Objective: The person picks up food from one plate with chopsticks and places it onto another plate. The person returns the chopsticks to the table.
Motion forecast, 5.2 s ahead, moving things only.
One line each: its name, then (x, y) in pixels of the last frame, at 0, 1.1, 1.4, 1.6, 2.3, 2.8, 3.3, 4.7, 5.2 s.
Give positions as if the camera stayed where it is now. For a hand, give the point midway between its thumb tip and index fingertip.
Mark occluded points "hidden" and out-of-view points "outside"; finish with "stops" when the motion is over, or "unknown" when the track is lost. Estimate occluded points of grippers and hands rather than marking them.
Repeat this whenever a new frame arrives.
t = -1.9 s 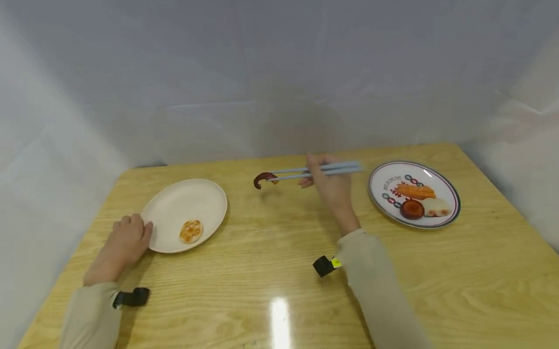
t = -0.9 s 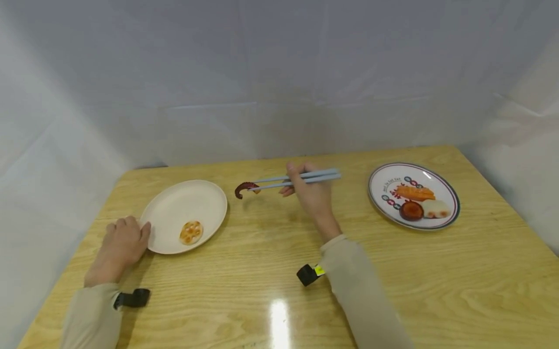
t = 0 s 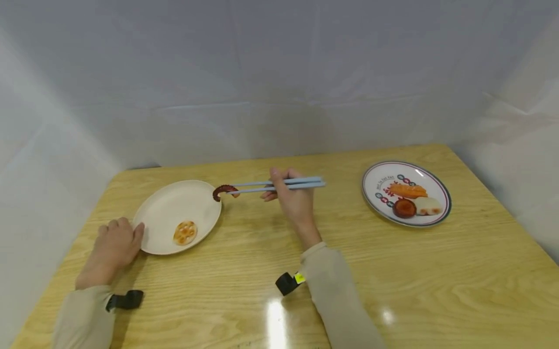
pair of light blue chopsticks: (276, 185) (236, 205) (230, 209) (229, 210) (226, 210) (226, 213) (235, 206) (276, 193) (295, 186)
dark red curved octopus tentacle: (224, 189) (190, 207) (186, 211) stops
right hand: (265, 177) (227, 197) (222, 201) (221, 202) (216, 204) (212, 207) (223, 198) (261, 184) (285, 177)

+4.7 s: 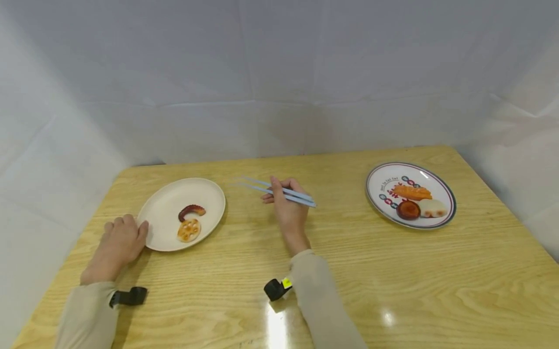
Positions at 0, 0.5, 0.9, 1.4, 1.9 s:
pair of light blue chopsticks: (279, 192) (299, 185) (324, 180) (353, 179) (367, 185)
right hand: (265, 182) (289, 176) (310, 170) (337, 168) (352, 173)

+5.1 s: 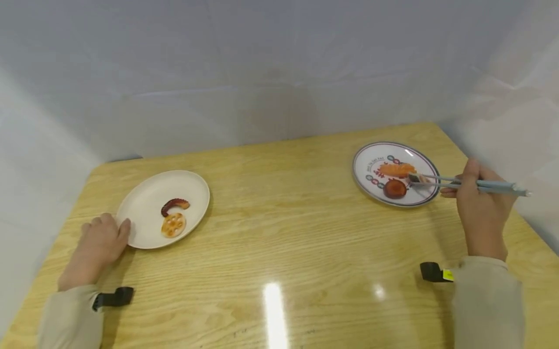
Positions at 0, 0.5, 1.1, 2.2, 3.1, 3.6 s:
pair of light blue chopsticks: (467, 184) (471, 195) (475, 206) (458, 203) (436, 184) (398, 175)
seaweed-wrapped white sushi piece: (419, 180) (417, 178) (415, 175) (405, 172) (382, 152) (343, 147)

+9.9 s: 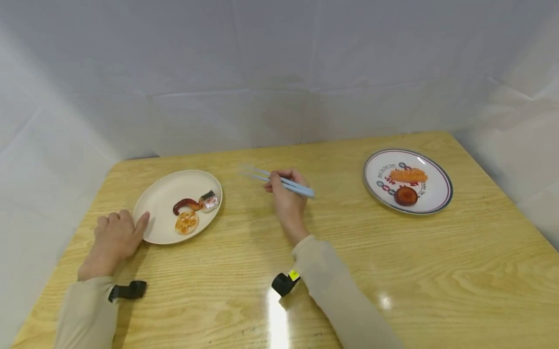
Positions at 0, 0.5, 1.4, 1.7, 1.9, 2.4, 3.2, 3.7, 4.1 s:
pair of light blue chopsticks: (278, 181) (295, 175) (332, 173) (346, 171) (352, 171) (375, 168) (411, 167) (440, 173) (459, 180)
right hand: (267, 173) (281, 164) (313, 161) (326, 160) (333, 158) (357, 159) (394, 158) (419, 160) (436, 167)

